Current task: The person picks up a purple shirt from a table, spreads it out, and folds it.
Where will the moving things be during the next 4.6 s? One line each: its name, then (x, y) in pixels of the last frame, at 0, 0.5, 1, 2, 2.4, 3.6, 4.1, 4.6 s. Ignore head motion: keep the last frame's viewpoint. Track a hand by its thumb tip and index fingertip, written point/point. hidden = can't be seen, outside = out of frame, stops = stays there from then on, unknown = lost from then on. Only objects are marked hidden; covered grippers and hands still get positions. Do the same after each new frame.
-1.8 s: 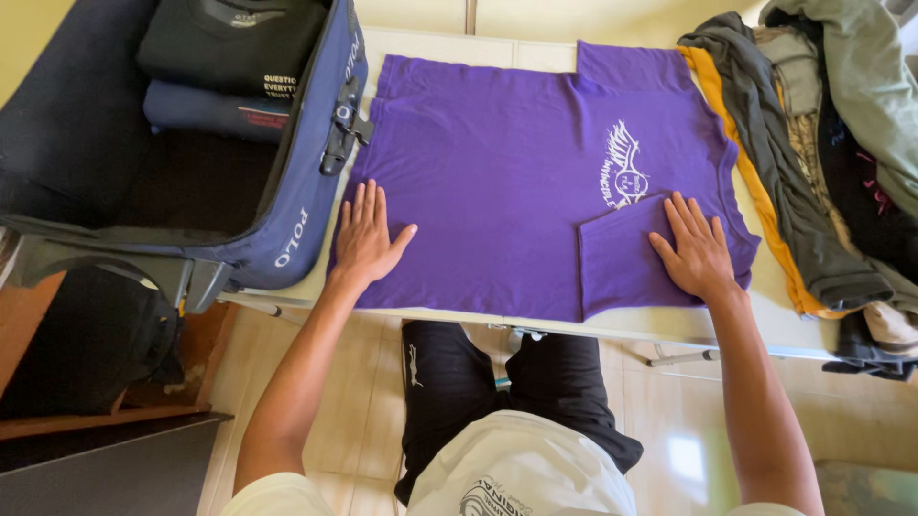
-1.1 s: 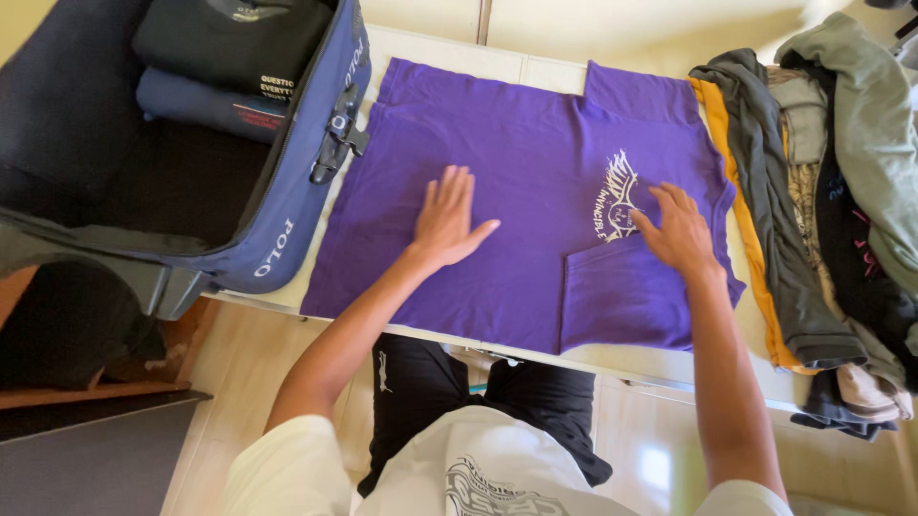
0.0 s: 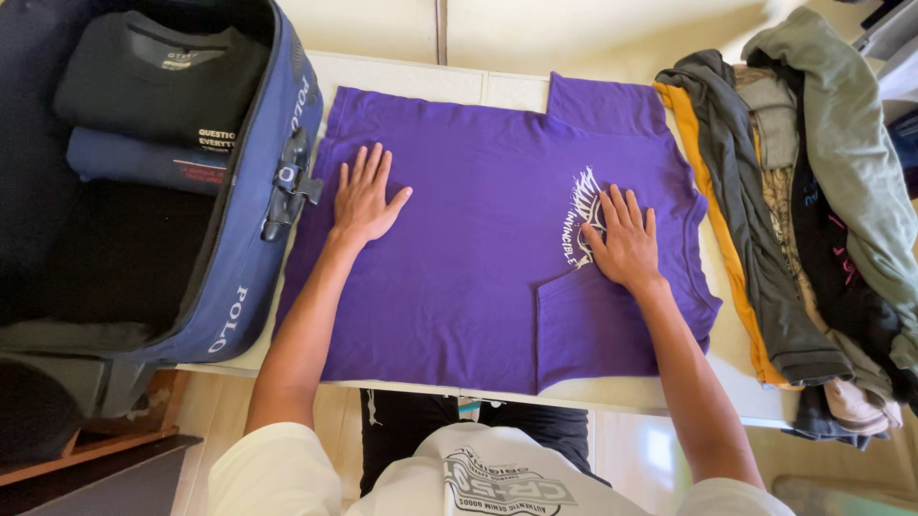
purple T-shirt with white print: (496, 232) (496, 232) (496, 232) (490, 254) (497, 251) (487, 247) (485, 244) (497, 253)
left hand: (408, 190)/(385, 150) (408, 193)/(386, 152) (461, 158)/(424, 126) (578, 87)/(575, 84) (584, 78)/(587, 77) (574, 178)/(572, 156) (566, 169)/(569, 157) (549, 184)/(551, 181)
right hand: (584, 226)/(605, 190) (589, 199)/(607, 173) (584, 167)/(609, 136) (590, 164)/(624, 136) (591, 163)/(626, 136) (618, 150)/(644, 114) (652, 156)/(663, 145) (667, 216)/(671, 210)

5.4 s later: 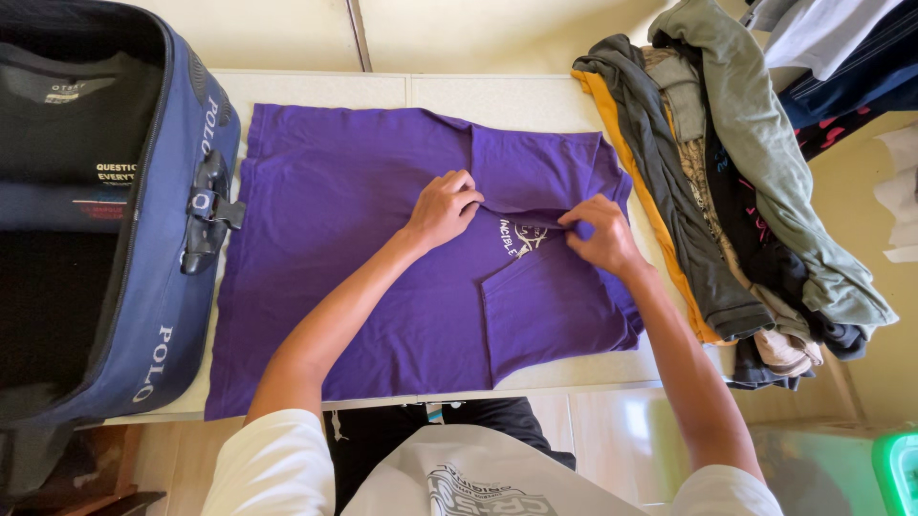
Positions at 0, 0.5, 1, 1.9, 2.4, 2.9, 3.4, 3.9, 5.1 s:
purple T-shirt with white print: (430, 247) (429, 239) (429, 230) (419, 219) stops
left hand: (475, 202)/(476, 202) (455, 145)/(458, 137) (463, 124)/(466, 122) (488, 140)/(495, 120) (496, 156)/(488, 113) (495, 151)/(480, 104) (480, 148)/(460, 115) (363, 144)/(338, 112) (392, 158)/(372, 124)
right hand: (571, 234)/(565, 220) (615, 167)/(614, 155) (599, 135)/(596, 125) (568, 130)/(562, 122) (553, 135)/(576, 101) (535, 154)/(566, 121) (542, 156)/(577, 123) (541, 156)/(574, 124) (538, 140)/(571, 109)

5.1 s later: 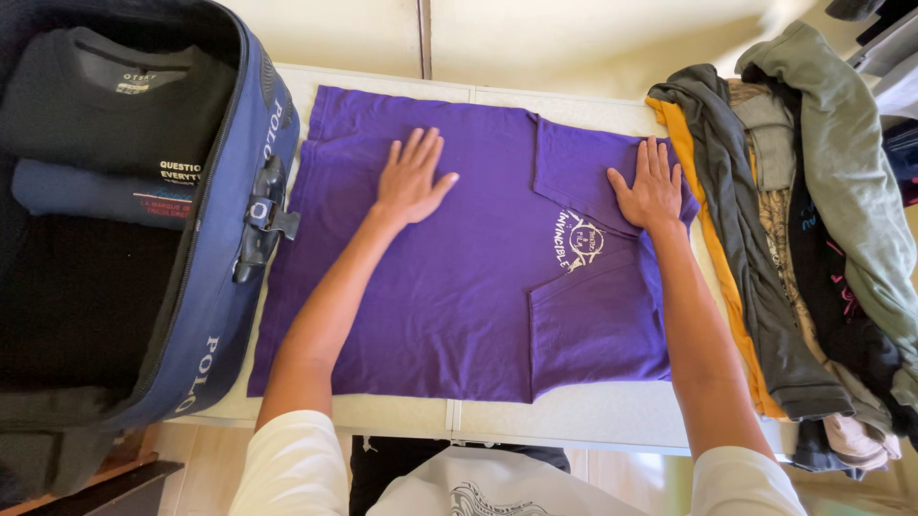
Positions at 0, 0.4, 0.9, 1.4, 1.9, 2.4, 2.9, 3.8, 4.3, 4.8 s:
purple T-shirt with white print: (476, 244) (476, 244) (476, 244) (476, 244) (495, 248) (496, 245) (493, 243) (482, 222) stops
left hand: (454, 175)/(437, 136) (405, 155)/(375, 121) (537, 204)/(544, 170) (541, 202)/(544, 171) (532, 130)/(544, 118) (534, 122)/(540, 116) (535, 111)/(534, 112) (562, 158)/(555, 114) (567, 155)/(544, 114) (566, 159)/(543, 113)
right hand: (610, 171)/(649, 141) (614, 170)/(646, 141) (557, 198)/(572, 163) (610, 219)/(644, 187) (688, 158)/(685, 147) (674, 131)/(669, 130) (676, 130)/(672, 129) (596, 160)/(612, 119) (585, 155)/(614, 116) (610, 159)/(650, 128)

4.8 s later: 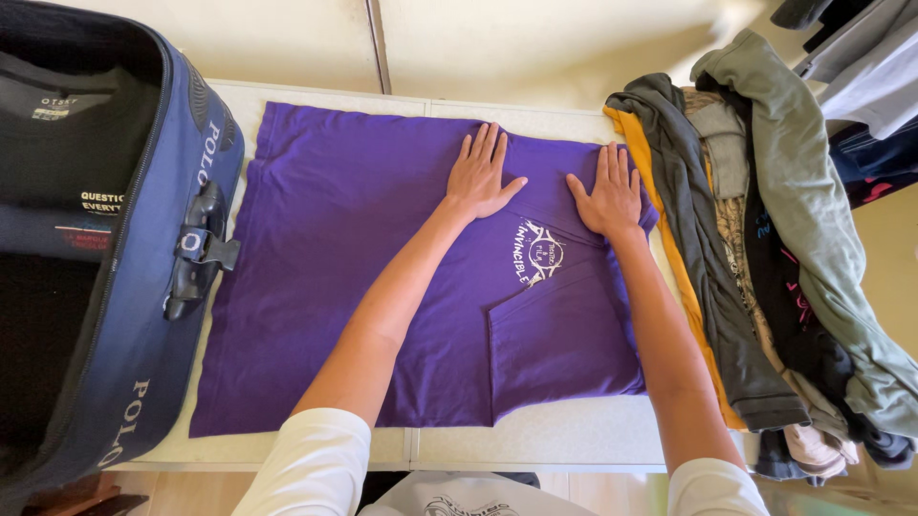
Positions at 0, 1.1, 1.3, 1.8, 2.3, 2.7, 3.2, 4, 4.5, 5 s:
left hand: (524, 178)/(500, 132) (360, 165)/(335, 130) (384, 182)/(359, 143) (385, 169)/(357, 130) (474, 212)/(454, 167) (365, 185)/(336, 145) (391, 227)/(357, 182) (516, 360)/(502, 287) (512, 357)/(489, 282) (355, 318)/(316, 265)
right hand: (569, 177)/(609, 145) (569, 190)/(594, 162) (540, 205)/(565, 173) (531, 195)/(553, 162) (532, 193)/(555, 160) (534, 192)/(556, 159) (525, 239)/(540, 205) (564, 324)/(596, 281) (594, 333)/(648, 298) (567, 328)/(610, 285)

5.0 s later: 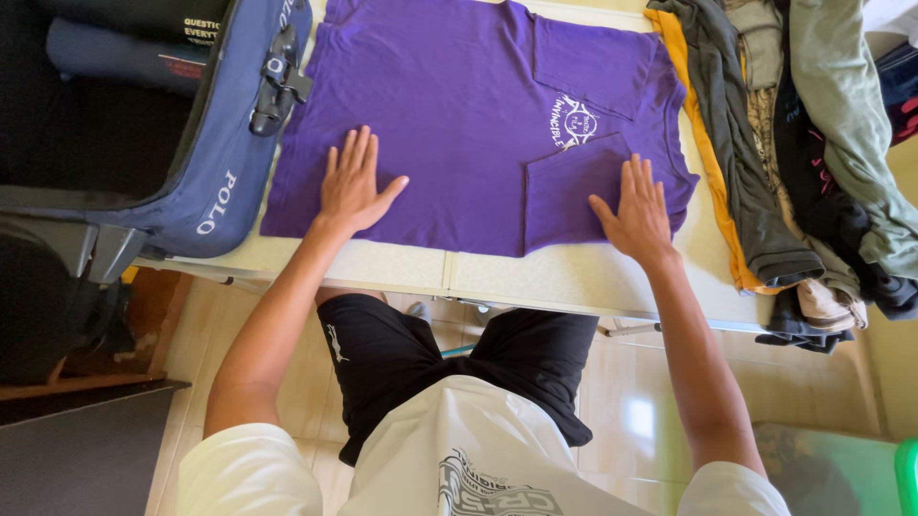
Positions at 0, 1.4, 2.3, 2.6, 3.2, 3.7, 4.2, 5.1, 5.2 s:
left hand: (406, 178)/(373, 133) (373, 185)/(352, 154) (338, 216)/(339, 213) (336, 245)/(339, 225) (321, 236)/(325, 230) (324, 232)/(327, 229) (327, 230)/(329, 227) (332, 158)/(333, 158) (334, 144)/(335, 145)
right hand: (594, 199)/(636, 163) (595, 208)/(626, 172) (636, 243)/(636, 226) (640, 241)/(634, 230) (644, 242)/(634, 232) (641, 236)/(635, 231) (643, 236)/(639, 231) (649, 197)/(650, 194) (650, 183)/(649, 179)

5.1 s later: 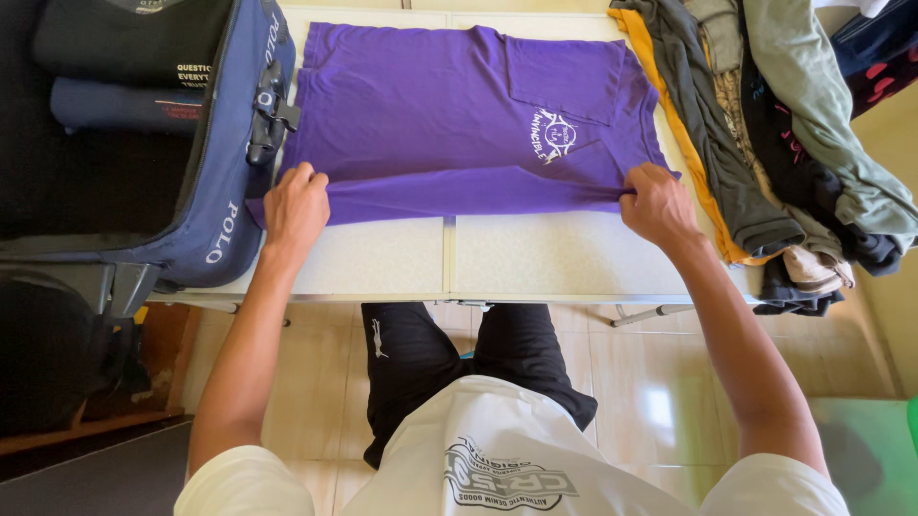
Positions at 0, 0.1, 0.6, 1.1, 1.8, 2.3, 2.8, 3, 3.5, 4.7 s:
left hand: (320, 189)/(321, 189) (321, 175)/(322, 176) (325, 133)/(328, 131) (329, 127)/(330, 125) (349, 159)/(324, 126) (352, 162)/(320, 124) (364, 176)/(315, 123) (363, 177)/(314, 123) (371, 177)/(326, 124) (474, 179)/(458, 134)
right hand: (632, 194)/(632, 190) (631, 180)/(630, 176) (620, 150)/(621, 149) (613, 148)/(611, 143) (497, 164)/(503, 137) (486, 189)/(491, 147) (561, 181)/(573, 136) (587, 177)/(602, 133) (603, 183)/(627, 138) (551, 181)/(571, 138)

